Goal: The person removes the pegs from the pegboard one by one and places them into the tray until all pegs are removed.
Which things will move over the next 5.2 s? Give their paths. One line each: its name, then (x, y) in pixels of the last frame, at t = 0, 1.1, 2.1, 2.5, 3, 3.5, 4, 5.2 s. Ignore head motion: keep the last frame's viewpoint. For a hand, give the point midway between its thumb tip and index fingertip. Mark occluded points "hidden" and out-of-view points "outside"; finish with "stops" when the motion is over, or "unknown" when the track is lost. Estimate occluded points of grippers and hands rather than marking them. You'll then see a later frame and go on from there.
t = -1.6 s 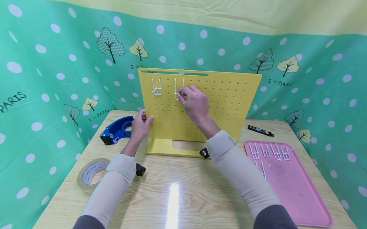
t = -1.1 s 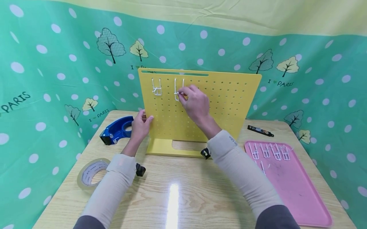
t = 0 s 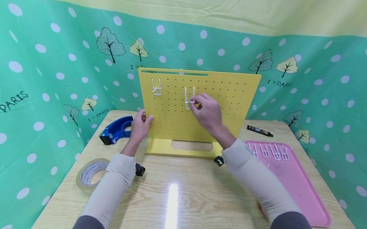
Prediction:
white wire peg hook: (189, 101) (224, 124) (263, 142) (274, 149) (275, 161) (272, 169) stops
right hand: (188, 101) (224, 125) (264, 141) (273, 150) (276, 165) (272, 171) (272, 171) (271, 140)

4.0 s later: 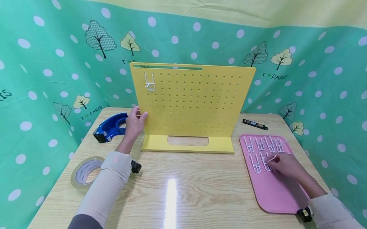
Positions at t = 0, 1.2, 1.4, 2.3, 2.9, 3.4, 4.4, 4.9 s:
right hand: (267, 164) (265, 134) (255, 128) (202, 106) (169, 94) (147, 84) (145, 83) (145, 83)

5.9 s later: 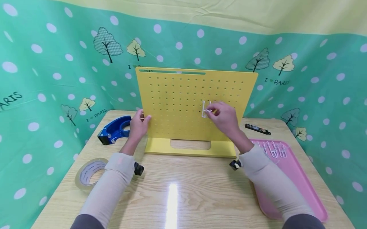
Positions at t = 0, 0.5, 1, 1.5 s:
white wire peg hook: (206, 111) (236, 127) (270, 137) hidden
right hand: (204, 111) (236, 128) (269, 137) unknown

